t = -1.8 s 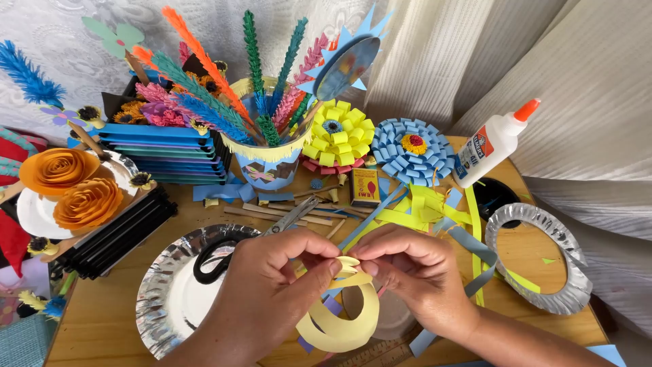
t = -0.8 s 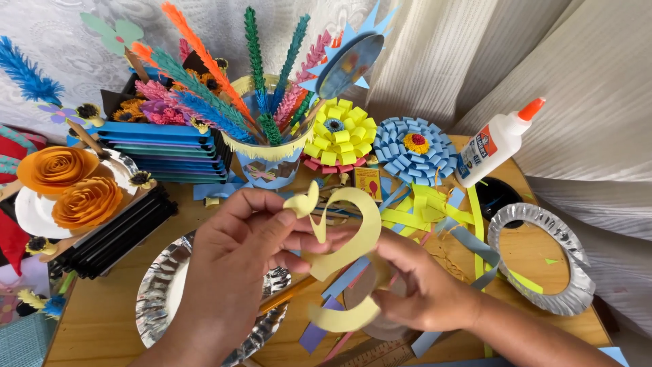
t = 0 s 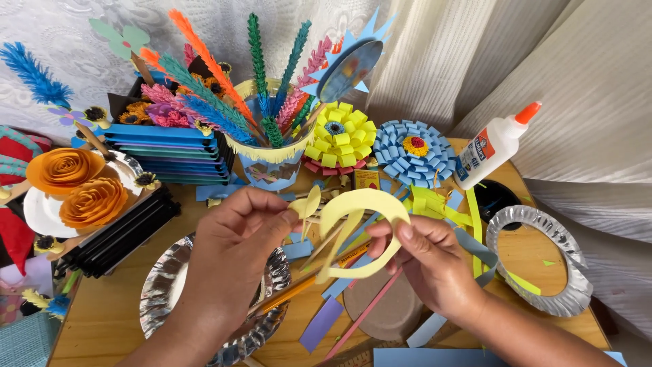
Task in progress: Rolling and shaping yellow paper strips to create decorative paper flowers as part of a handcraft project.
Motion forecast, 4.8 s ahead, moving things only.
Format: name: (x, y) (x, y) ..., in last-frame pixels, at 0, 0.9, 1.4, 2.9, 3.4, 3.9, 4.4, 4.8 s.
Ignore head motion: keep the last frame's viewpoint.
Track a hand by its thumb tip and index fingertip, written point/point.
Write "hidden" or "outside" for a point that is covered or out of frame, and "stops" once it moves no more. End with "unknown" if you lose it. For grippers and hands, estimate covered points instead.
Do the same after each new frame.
pale yellow paper spiral: (351, 230) (336, 250) (358, 275) (343, 282) (350, 276) (354, 283) (354, 283) (339, 259)
left hand: (292, 215)/(293, 212) (291, 216)/(322, 195) (317, 251)/(339, 242) (333, 269)/(328, 278) (332, 271)/(329, 274) (338, 273)/(352, 267) (341, 273)/(348, 270) (335, 258)/(320, 211)
right hand: (401, 227)/(372, 231) (378, 245)/(353, 236) (396, 239)/(357, 250) (343, 293)/(343, 274) (365, 268)/(372, 257) (362, 266)/(352, 260) (356, 272)/(355, 262) (364, 275)/(356, 225)

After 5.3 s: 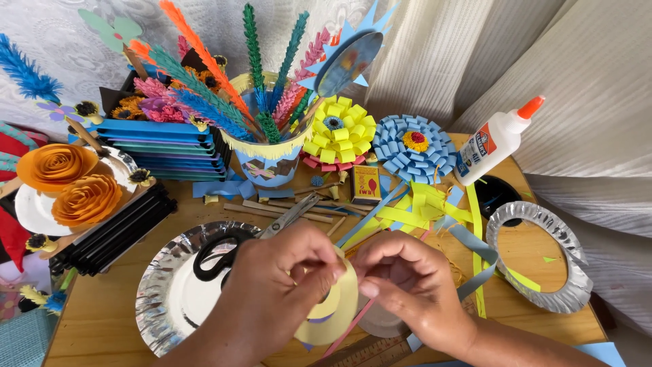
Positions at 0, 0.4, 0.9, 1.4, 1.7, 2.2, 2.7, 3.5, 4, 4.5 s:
pale yellow paper spiral: (331, 299) (331, 309) (331, 313) (333, 313) (330, 301) (336, 302) (341, 304) (345, 302) (348, 300) (340, 295)
left hand: (338, 268)/(333, 275) (343, 266)/(346, 265) (341, 269)/(342, 273) (351, 273)/(358, 259) (342, 252)/(345, 278) (346, 274)/(349, 263) (342, 259)/(341, 262) (351, 266)/(343, 269) (352, 270)/(348, 266) (353, 269)/(336, 284)
right hand: (362, 284)/(363, 269) (349, 283)/(348, 270) (349, 281)/(347, 263) (351, 275)/(353, 264) (354, 268)/(352, 258) (354, 268)/(352, 263) (352, 271)/(349, 259) (354, 270)/(344, 270) (356, 266)/(344, 266) (353, 286)/(344, 272)

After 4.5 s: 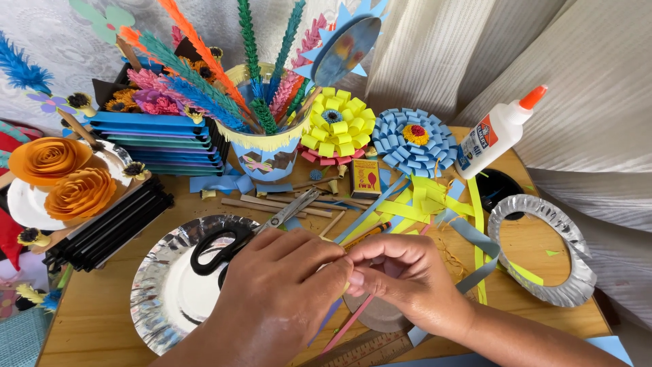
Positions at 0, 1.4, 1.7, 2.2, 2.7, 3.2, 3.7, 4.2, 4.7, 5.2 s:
pale yellow paper spiral: (339, 291) (334, 306) (338, 306) (337, 303) (337, 300) (338, 295) (337, 292) (337, 297) (339, 287) (340, 285)
left hand: (353, 264)/(336, 280) (345, 272)/(354, 270) (343, 272)/(354, 273) (342, 270)/(349, 272) (347, 270)/(354, 261) (341, 269)/(350, 270) (341, 266)/(352, 271) (342, 270)/(351, 270) (340, 269)/(349, 272) (347, 274)/(354, 264)
right hand: (353, 281)/(344, 267) (358, 276)/(354, 272) (353, 274)/(355, 270) (351, 274)/(352, 263) (358, 272)/(356, 266) (353, 273)/(351, 264) (356, 272)/(353, 262) (353, 273)/(353, 262) (354, 278)/(353, 267) (353, 272)/(357, 263)

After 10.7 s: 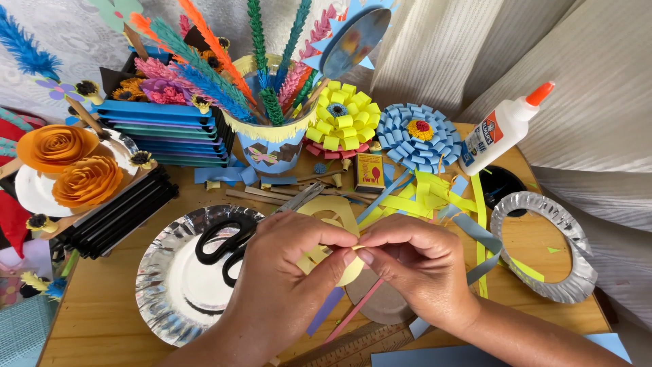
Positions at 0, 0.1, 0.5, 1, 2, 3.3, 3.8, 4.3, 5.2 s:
pale yellow paper spiral: (331, 241) (331, 240) (332, 246) (334, 249) (338, 264) (337, 270) (335, 266) (332, 274) (339, 281)
left hand: (351, 252)/(358, 243) (349, 252)/(353, 246) (351, 256)/(355, 256) (348, 253)/(354, 251) (350, 254)/(355, 250) (348, 257)/(351, 256) (350, 260)/(350, 254) (354, 256)/(351, 257) (353, 261)/(340, 201)
right hand: (361, 255)/(361, 246) (358, 258)/(360, 248) (360, 261)/(359, 250) (365, 261)/(363, 242) (358, 263)/(357, 246) (358, 267)/(357, 242) (360, 259)/(356, 252) (361, 257)/(361, 245) (348, 268)/(346, 244)

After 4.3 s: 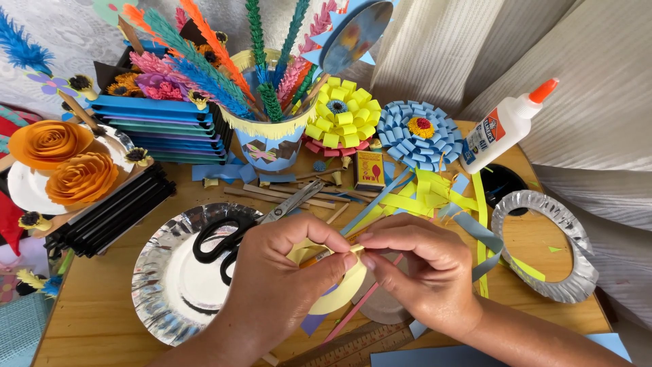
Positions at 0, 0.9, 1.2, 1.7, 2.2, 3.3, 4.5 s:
pale yellow paper spiral: (332, 273) (340, 281) (340, 282) (343, 279) (343, 281) (354, 275) (353, 247)
left hand: (355, 255)/(352, 256) (354, 261)/(340, 199) (354, 260)/(341, 195) (361, 265)/(344, 204) (363, 268)/(346, 205) (365, 254)/(344, 184) (357, 221)/(329, 150)
right hand: (362, 256)/(362, 244) (349, 267)/(347, 243) (350, 267)/(346, 247) (352, 268)/(350, 252) (358, 270)/(352, 250) (358, 258)/(348, 239) (351, 225)/(349, 203)

